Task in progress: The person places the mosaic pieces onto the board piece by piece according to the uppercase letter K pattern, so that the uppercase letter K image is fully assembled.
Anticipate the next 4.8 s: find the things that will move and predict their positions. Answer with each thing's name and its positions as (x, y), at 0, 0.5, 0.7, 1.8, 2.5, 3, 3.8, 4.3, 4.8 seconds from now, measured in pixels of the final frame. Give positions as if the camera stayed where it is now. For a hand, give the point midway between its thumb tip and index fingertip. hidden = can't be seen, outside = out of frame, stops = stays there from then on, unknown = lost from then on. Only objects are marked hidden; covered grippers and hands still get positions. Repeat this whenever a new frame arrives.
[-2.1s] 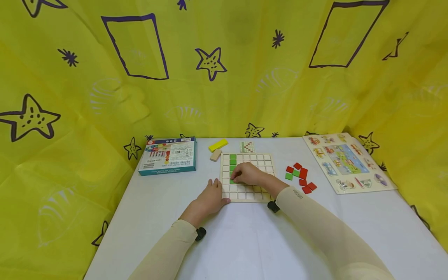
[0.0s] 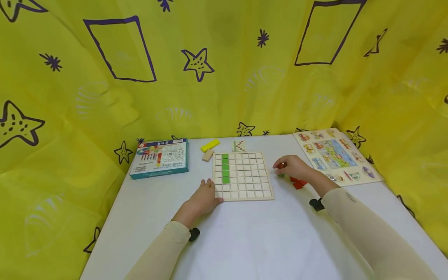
green square tile: (281, 175) (280, 173) (280, 173) (262, 171) (235, 177) (226, 185) stops
right hand: (278, 171) (282, 173) (282, 173) (264, 170) (238, 176) (229, 184) (227, 187) (227, 187) (234, 179)

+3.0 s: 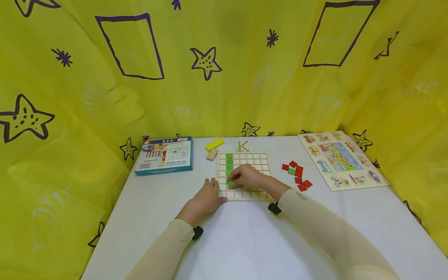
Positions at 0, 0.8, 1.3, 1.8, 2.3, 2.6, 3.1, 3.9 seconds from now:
right hand: (233, 184) (232, 186) (232, 186) (239, 179) (266, 169) (280, 168) (292, 170) (293, 172)

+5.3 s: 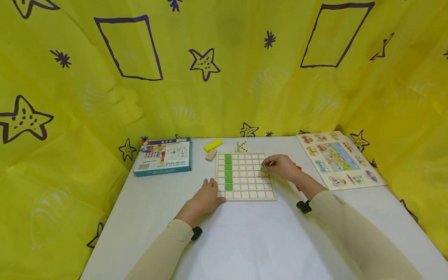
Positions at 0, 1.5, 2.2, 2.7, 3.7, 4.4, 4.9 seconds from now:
green square tile: (263, 169) (228, 193) stops
right hand: (266, 169) (229, 193) (231, 195) (231, 193) (291, 177) (309, 183) (308, 182)

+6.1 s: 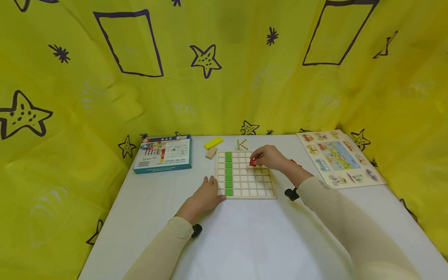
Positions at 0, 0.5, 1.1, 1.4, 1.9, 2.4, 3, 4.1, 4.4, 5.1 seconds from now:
red square tile: (253, 162) (237, 168) (236, 171) stops
red square tile: (301, 186) (301, 186) (301, 186) (301, 186) (301, 186) (301, 186) (301, 186) (301, 187) (296, 183) (264, 162)
right hand: (256, 161) (240, 168) (239, 171) (239, 172) (240, 169) (268, 165) (297, 179) (302, 188) (298, 182) (266, 161)

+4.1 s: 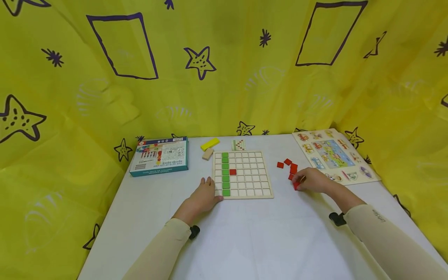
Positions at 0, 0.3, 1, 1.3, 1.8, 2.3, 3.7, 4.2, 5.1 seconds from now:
red square tile: (297, 185) (291, 182) (260, 162) (247, 160) (239, 164) stops
right hand: (298, 187) (294, 181) (262, 160) (250, 160) (242, 163) (242, 165) (282, 161) (293, 175) (292, 178)

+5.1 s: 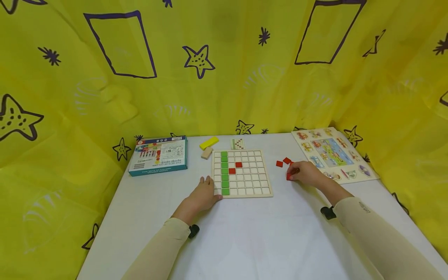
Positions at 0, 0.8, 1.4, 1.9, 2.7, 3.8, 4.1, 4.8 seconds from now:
red square tile: (290, 177) (267, 155) (248, 155) (245, 158) stops
right hand: (292, 177) (271, 155) (251, 155) (247, 157) (247, 158) (280, 156) (292, 164) (294, 170)

